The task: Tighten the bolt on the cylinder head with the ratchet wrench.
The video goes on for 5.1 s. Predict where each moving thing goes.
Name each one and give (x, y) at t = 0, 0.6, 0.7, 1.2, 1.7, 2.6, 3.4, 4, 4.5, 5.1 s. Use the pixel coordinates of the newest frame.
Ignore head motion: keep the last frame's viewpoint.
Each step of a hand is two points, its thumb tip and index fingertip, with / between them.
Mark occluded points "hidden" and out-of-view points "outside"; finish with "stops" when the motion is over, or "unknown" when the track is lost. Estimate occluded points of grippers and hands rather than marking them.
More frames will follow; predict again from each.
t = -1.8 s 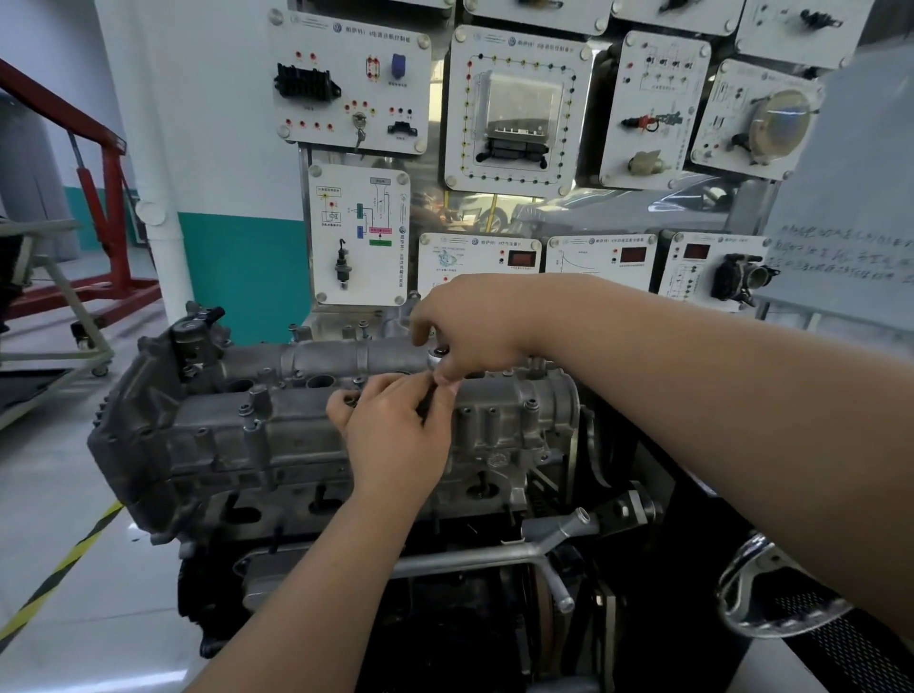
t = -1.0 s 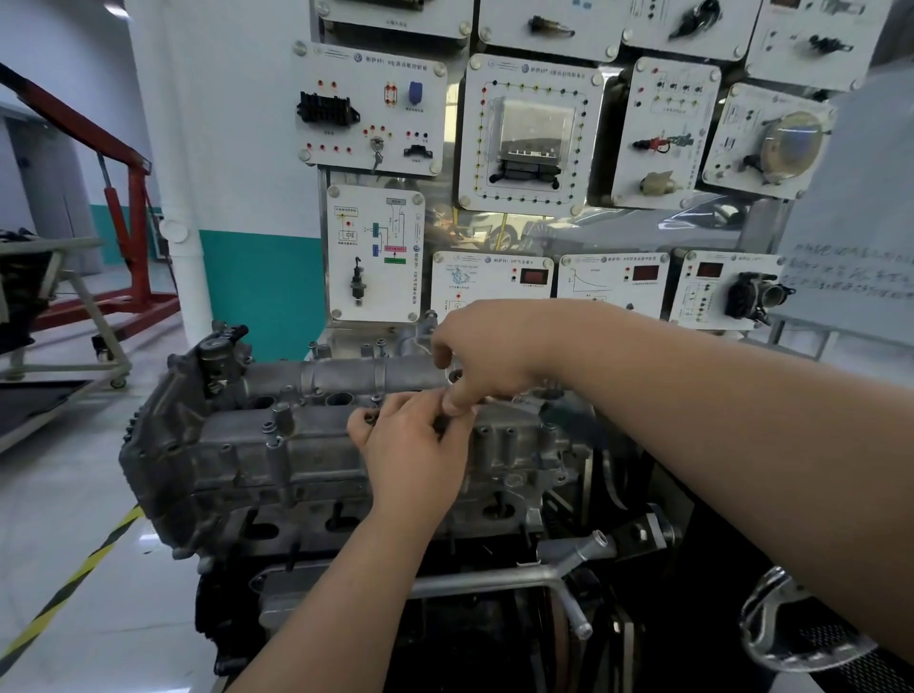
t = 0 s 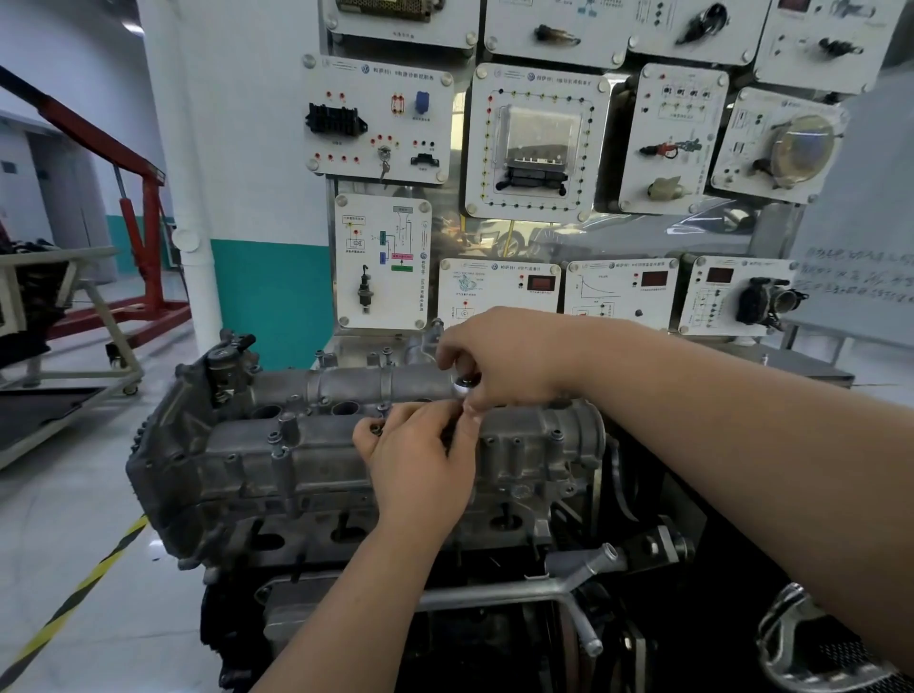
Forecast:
ratchet wrench with green handle: (466, 383) (466, 383) (530, 441) (460, 391) (464, 386) (534, 453) (458, 392) (462, 389) (556, 409) (467, 387)
right hand: (456, 403)/(437, 358) (444, 400)/(448, 361) (430, 393)/(451, 363) (458, 402)/(430, 354) (449, 399)/(442, 360) (435, 420)/(441, 382) (454, 409)/(438, 363) (456, 404)/(427, 359) (441, 408)/(441, 374) (446, 405)/(444, 366)

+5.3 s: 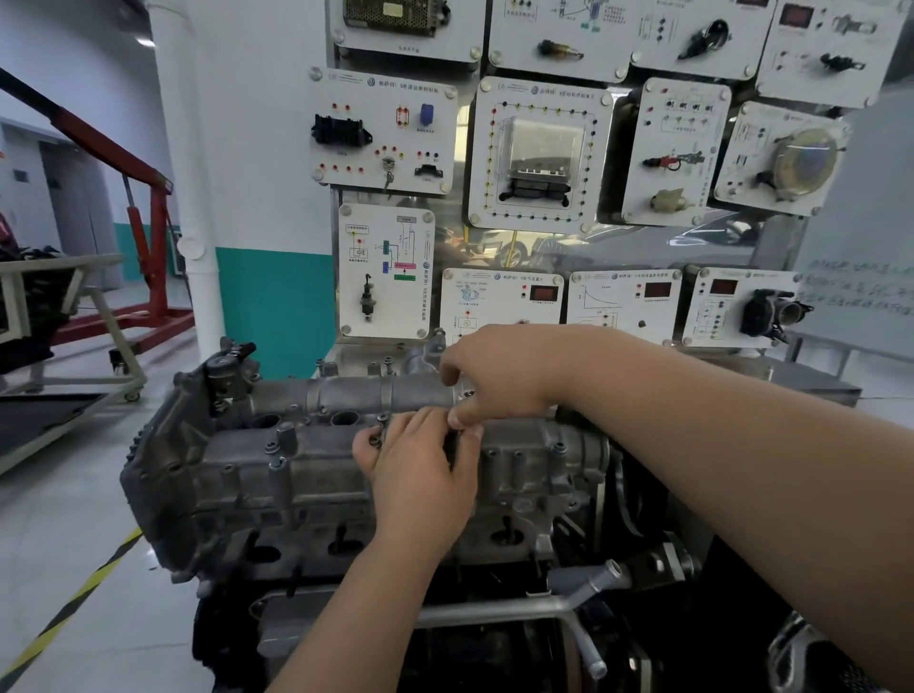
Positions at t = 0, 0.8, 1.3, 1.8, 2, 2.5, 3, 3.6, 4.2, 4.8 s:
ratchet wrench with green handle: (466, 393) (473, 401) (471, 403) (463, 402) (552, 444) (470, 398) (480, 405) (375, 390) (453, 418) (458, 417)
left hand: (472, 422)/(470, 439) (468, 419)/(470, 437) (478, 417)/(473, 449) (474, 416)/(465, 453) (483, 419)/(469, 444) (481, 429)/(470, 436) (383, 423)/(367, 419) (347, 417)/(343, 423) (392, 426)/(382, 425) (376, 422)/(374, 453)
right hand: (441, 414)/(447, 380) (480, 414)/(464, 387) (467, 424)/(480, 401) (455, 417)/(455, 392) (441, 417)/(451, 397) (450, 423)/(449, 387) (448, 418)/(479, 422) (347, 391)/(402, 402) (350, 375)/(384, 373) (348, 413)/(383, 395)

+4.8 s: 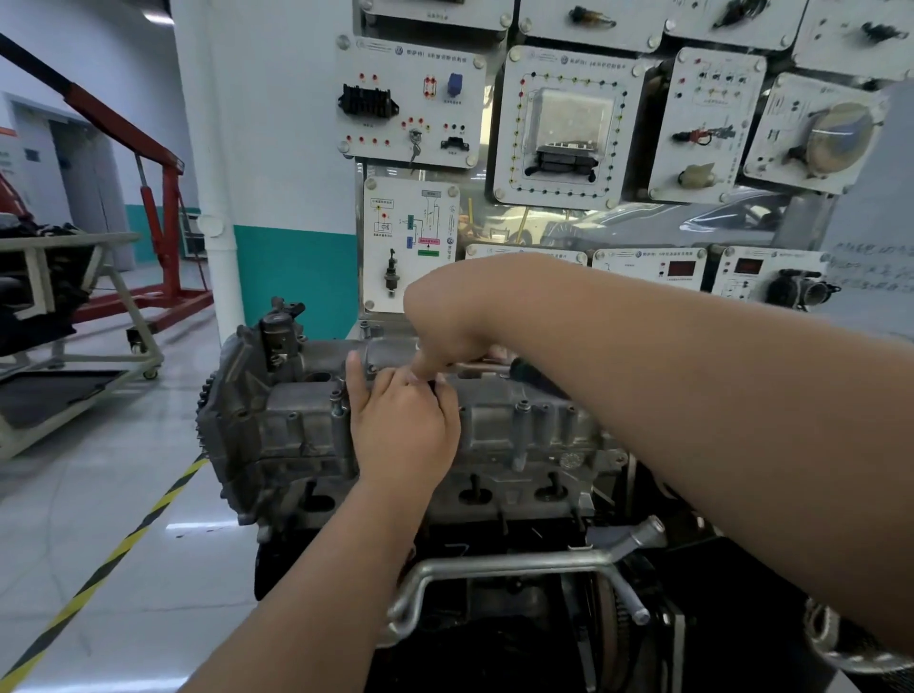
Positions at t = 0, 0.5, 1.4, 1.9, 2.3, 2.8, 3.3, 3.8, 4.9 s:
ratchet wrench with green handle: (514, 370) (398, 394) (521, 382) (424, 419) (466, 419) (388, 415) (395, 421) (416, 417) (488, 390)
left hand: (432, 375)/(426, 407) (434, 366)/(435, 393) (436, 375)/(439, 390) (432, 370)/(434, 382) (437, 370)/(440, 394) (437, 385)/(433, 405) (433, 376)/(436, 402) (433, 386)/(432, 401) (432, 374)/(429, 380)
right hand: (409, 363)/(448, 344) (390, 350)/(439, 361) (407, 360)/(431, 351) (390, 357)/(440, 368) (390, 363)/(439, 368) (383, 354)/(434, 363) (383, 352)/(427, 355) (381, 357)/(431, 340) (397, 349)/(452, 342)

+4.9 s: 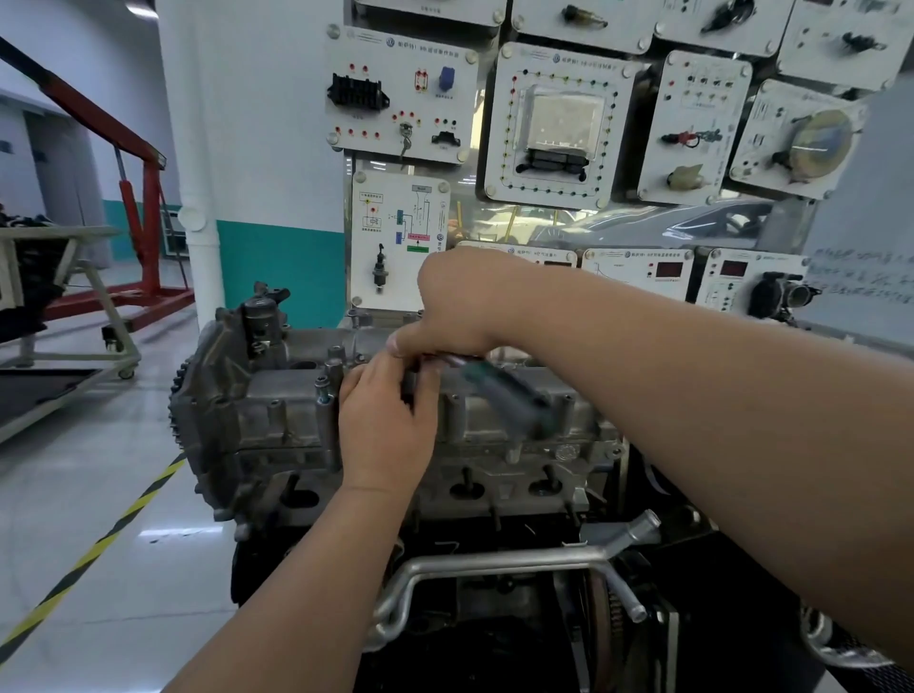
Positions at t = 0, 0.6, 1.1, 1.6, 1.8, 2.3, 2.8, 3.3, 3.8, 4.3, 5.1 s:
ratchet wrench with green handle: (483, 377) (423, 339) (417, 337) (419, 335) (397, 405) (363, 404) (339, 392) (332, 390) (327, 349) (430, 333) (363, 390)
left hand: (424, 360)/(420, 368) (430, 357)/(432, 379) (418, 356)/(431, 376) (432, 358)/(428, 383) (421, 359)/(425, 366) (436, 364)/(427, 368) (429, 355)/(421, 375) (433, 363)/(424, 385) (407, 411)/(411, 392) (438, 323)/(394, 348) (455, 336)/(393, 344)
right hand: (388, 332)/(446, 325) (420, 359)/(432, 335) (417, 352)/(420, 327) (419, 349)/(399, 300) (383, 353)/(428, 364) (383, 339)/(431, 352) (380, 342)/(428, 359) (357, 335)/(429, 356) (395, 366)/(415, 375) (409, 367)/(422, 377) (407, 368)/(418, 376)

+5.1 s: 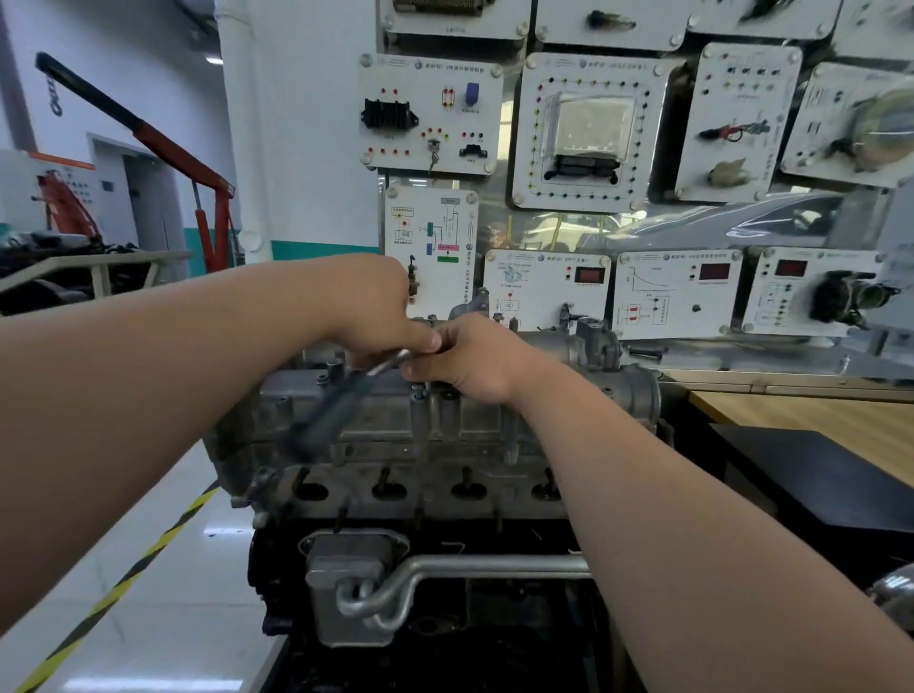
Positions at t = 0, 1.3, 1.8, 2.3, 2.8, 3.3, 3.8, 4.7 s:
ratchet wrench with green handle: (357, 387) (330, 355) (423, 339) (454, 368) (417, 338) (416, 339) (334, 344) (360, 378)
left hand: (445, 336)/(387, 344) (438, 332)/(390, 338) (429, 342)/(440, 334) (450, 314)/(405, 339) (411, 345)/(426, 334) (413, 346)/(430, 330) (415, 350)/(414, 334) (437, 336)/(392, 347)
right hand: (401, 367)/(409, 374) (398, 359)/(424, 377) (399, 359)/(424, 377) (407, 360)/(415, 369) (400, 360)/(420, 379) (396, 358)/(425, 380) stops

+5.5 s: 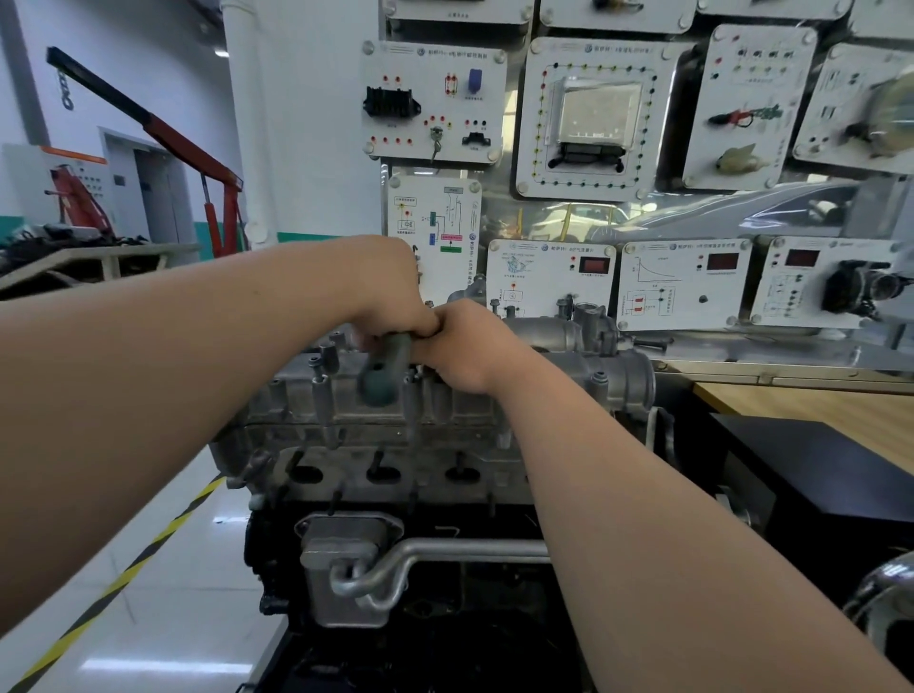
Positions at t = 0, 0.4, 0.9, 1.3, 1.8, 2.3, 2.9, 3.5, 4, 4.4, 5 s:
ratchet wrench with green handle: (393, 354) (411, 321) (410, 322) (394, 370) (369, 359) (414, 324) (406, 323) (409, 326) (385, 366) (407, 325) (412, 324)
left hand: (438, 316)/(388, 327) (422, 323)/(408, 317) (412, 332)/(422, 319) (437, 319)/(394, 338) (440, 320)/(382, 322) (414, 335)/(419, 323) (406, 330)/(415, 314) (400, 333)/(435, 320) (440, 324)/(405, 326) (410, 334)/(417, 321) (416, 331)/(420, 323)
right hand: (404, 346)/(425, 361) (392, 345)/(417, 361) (396, 344)/(418, 364) (415, 349)/(421, 365) (403, 345)/(423, 359) (396, 347)/(419, 365) (396, 341)/(424, 366) (395, 343)/(415, 363) (410, 351)/(418, 356) (394, 348)/(410, 366) (396, 350)/(401, 359)

